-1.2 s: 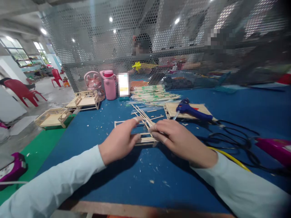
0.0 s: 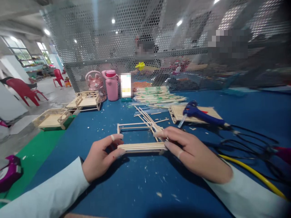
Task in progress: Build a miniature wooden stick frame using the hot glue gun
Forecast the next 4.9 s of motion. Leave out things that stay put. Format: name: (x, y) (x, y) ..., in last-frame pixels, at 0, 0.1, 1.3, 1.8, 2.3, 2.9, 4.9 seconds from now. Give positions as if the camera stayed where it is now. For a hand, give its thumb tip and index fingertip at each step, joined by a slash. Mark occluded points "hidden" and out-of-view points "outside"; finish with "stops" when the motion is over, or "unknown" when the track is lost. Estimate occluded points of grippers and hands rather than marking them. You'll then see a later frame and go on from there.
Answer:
blue hot glue gun: (198, 113) (198, 113) (198, 113) (196, 113) (204, 117) (219, 124) hidden
thin wooden stick: (141, 144) (142, 144) (146, 144) (148, 146) (154, 202) (124, 184) (124, 176)
left hand: (123, 148)/(124, 140) (124, 151)/(124, 137) (131, 159)/(136, 148) (143, 142)/(141, 150) (149, 192)/(151, 182) (120, 165)/(125, 161) (117, 156)/(121, 151)
right hand: (166, 139)/(154, 138) (171, 139)/(155, 132) (217, 119)/(209, 110) (208, 122)/(199, 111) unknown

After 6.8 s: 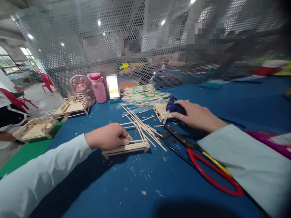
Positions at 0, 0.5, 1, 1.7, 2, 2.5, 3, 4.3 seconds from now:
rectangular wooden stick frame: (127, 141) (127, 141) (127, 141) (127, 141) (127, 141) (117, 138) (116, 140) (125, 140)
thin wooden stick: (133, 142) (133, 142) (131, 141) (127, 143) (127, 143) (115, 144) (131, 143) (131, 143)
left hand: (127, 142)/(133, 146) (126, 143)/(127, 150) (127, 141)/(132, 147) (114, 125)/(121, 120) (100, 125)/(102, 120) (106, 126)/(110, 124) (101, 127)/(102, 122) (109, 173)/(101, 148)
right hand: (172, 112)/(173, 104) (172, 112)/(173, 104) (172, 112)/(173, 104) (179, 108)/(178, 99) (154, 118)/(150, 103) (117, 149)/(106, 146) (136, 140)/(126, 122) (151, 158)/(147, 135)

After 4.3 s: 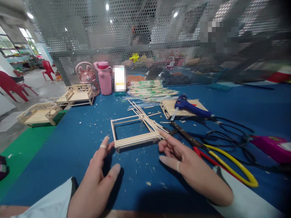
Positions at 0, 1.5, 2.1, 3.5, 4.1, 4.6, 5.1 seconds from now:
rectangular wooden stick frame: (134, 133) (127, 133) (124, 137) (125, 137) (126, 138) (125, 137) (123, 145)
thin wooden stick: hidden (159, 124) (147, 122) (137, 141) (130, 141) (129, 135) (144, 133)
left hand: (115, 163)/(107, 138) (139, 152)/(145, 135) (109, 116)/(110, 119) (103, 139)/(109, 128) (105, 139)/(108, 128) (105, 138)/(109, 128) (142, 137)/(143, 130)
right hand: (159, 153)/(155, 130) (169, 124)/(169, 131) (163, 133)/(164, 139) (156, 143)/(153, 139) (152, 142)/(150, 147) (153, 137)/(152, 142) (156, 134)/(150, 136)

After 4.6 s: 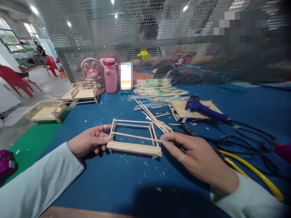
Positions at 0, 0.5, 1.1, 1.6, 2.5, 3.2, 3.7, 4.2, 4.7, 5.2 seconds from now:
dark blue handled cutting pliers: hidden hidden hidden (194, 147) (228, 131) (229, 105) hidden (175, 139) (174, 143) (175, 133)
thin wooden stick: (138, 137) (157, 137) (117, 126) (110, 135) (107, 133) (152, 133) (189, 148) (149, 109) (152, 119) (150, 125)
left hand: (113, 140)/(116, 128) (156, 143)/(156, 133) (163, 132)/(156, 137) (156, 136)/(150, 135) (153, 133)/(147, 131) (162, 135)/(161, 140) (178, 148)/(172, 164) (143, 117)/(142, 131) (154, 131)/(149, 139) (159, 126)/(149, 145)
right hand: (165, 141)/(163, 146) (171, 139)/(163, 140) (191, 141)/(192, 125) (224, 169)/(218, 164) (238, 128)/(223, 130) (245, 143)/(225, 130) (178, 180)/(163, 123) (200, 166)/(168, 124) (187, 162)/(160, 127) (189, 149)/(173, 120)

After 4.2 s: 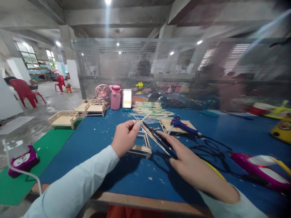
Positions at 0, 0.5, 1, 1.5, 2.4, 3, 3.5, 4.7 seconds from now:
rectangular wooden stick frame: (138, 145) (138, 145) (138, 145) (138, 145) (138, 145) (133, 140) stops
dark blue handled cutting pliers: (158, 139) (158, 142) (159, 136) (168, 151) (167, 148) stops
thin wooden stick: (143, 119) (145, 126) (144, 129) (134, 122) (133, 142) stops
left hand: (140, 123)/(139, 132) (146, 133)/(143, 139) (149, 130)/(143, 142) (130, 127)/(136, 130) (110, 126)/(111, 127) (118, 138)/(116, 137) (123, 141)/(124, 135) (117, 140)/(118, 137)
right hand: (174, 157)/(155, 131) (167, 156)/(150, 133) (168, 148)/(158, 129) (171, 157)/(173, 148) (146, 145)/(144, 149) (148, 153)/(143, 146) stops

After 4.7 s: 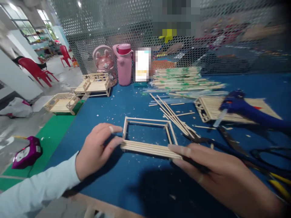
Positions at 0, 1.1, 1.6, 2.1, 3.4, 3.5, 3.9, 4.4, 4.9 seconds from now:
red and yellow handled scissors: (252, 162) (252, 162) (252, 162) (252, 162) outside outside (270, 139) (218, 139) (224, 150)
rectangular wooden stick frame: (149, 140) (150, 138) (156, 137) (156, 138) (165, 145) stops
thin wooden stick: (148, 144) (150, 144) (169, 146) (169, 146) (163, 144) (165, 140) (174, 99) (178, 115) (184, 126)
left hand: (122, 140)/(125, 133) (128, 151)/(126, 137) (156, 161)/(163, 154) (157, 160)/(162, 155) (157, 142)/(162, 139) (155, 139)/(162, 138) (174, 104)/(181, 109) (177, 114)/(176, 126) (181, 125)/(181, 141)
right hand: (177, 159)/(166, 148) (181, 151)/(171, 146) (209, 145)/(206, 121) (225, 151)/(220, 152) unknown

